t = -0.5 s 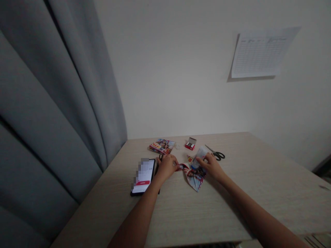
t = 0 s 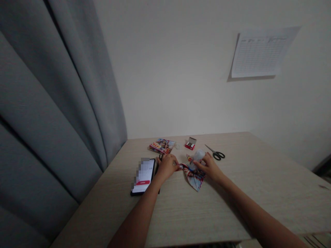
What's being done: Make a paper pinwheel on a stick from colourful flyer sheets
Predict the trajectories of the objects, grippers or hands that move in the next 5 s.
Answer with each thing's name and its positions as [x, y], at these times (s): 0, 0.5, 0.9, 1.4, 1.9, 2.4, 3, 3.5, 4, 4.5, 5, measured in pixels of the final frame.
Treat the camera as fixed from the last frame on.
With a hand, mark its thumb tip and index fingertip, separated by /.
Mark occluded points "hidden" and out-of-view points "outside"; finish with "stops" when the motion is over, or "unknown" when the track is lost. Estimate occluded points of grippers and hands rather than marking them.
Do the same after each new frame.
glue bottle with blue cap: [199, 157] [205, 152] [199, 158] [191, 155] [188, 152] [187, 149] [184, 147] [180, 146] [177, 148] [178, 147] [179, 145]
left hand: [179, 166]/[178, 166] [179, 166]/[178, 166] [180, 161]/[181, 161] [187, 159]/[186, 159] [189, 161]/[185, 156] [187, 157]/[184, 154] [182, 154]/[181, 149] [179, 153]/[176, 149] [177, 155]/[174, 150] [177, 155]/[176, 155] [177, 154]/[177, 152]
right hand: [194, 161]/[195, 164] [200, 154]/[200, 155] [202, 161]/[193, 151] [199, 162]/[189, 152] [198, 167]/[188, 151] [202, 168]/[189, 149] [202, 166]/[188, 150] [203, 163]/[191, 149] [201, 162]/[192, 150] [200, 162]/[193, 154] [199, 162]/[193, 159]

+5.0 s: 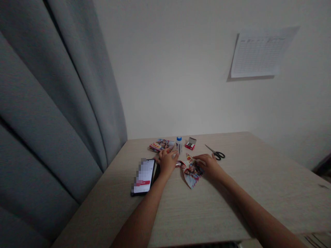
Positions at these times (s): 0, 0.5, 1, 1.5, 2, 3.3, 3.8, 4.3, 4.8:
left hand: [177, 154]/[177, 153] [180, 158]/[179, 152] [192, 174]/[188, 163] [191, 179]/[188, 163] [189, 180]/[188, 161] [187, 180]/[185, 160] [187, 180]/[186, 158] [187, 180]/[187, 159] [189, 177]/[190, 165]
right hand: [199, 162]/[193, 159] [198, 167]/[194, 165] [200, 176]/[198, 173] [199, 181]/[196, 175] [199, 180]/[197, 174] [199, 174]/[195, 172] [196, 168]/[194, 166] stops

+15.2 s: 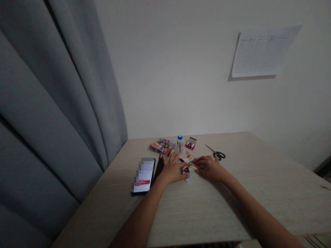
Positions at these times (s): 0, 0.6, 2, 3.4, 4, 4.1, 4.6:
left hand: [189, 178]/[190, 165] [186, 177]/[187, 160] [182, 169]/[183, 154] [188, 164]/[184, 155] [189, 167]/[188, 157] [189, 168]/[190, 159] [188, 169]/[191, 163]
right hand: [196, 171]/[195, 167] [198, 168]/[196, 167] [205, 176]/[199, 174] [198, 170]/[197, 172] [196, 167]/[195, 167] stops

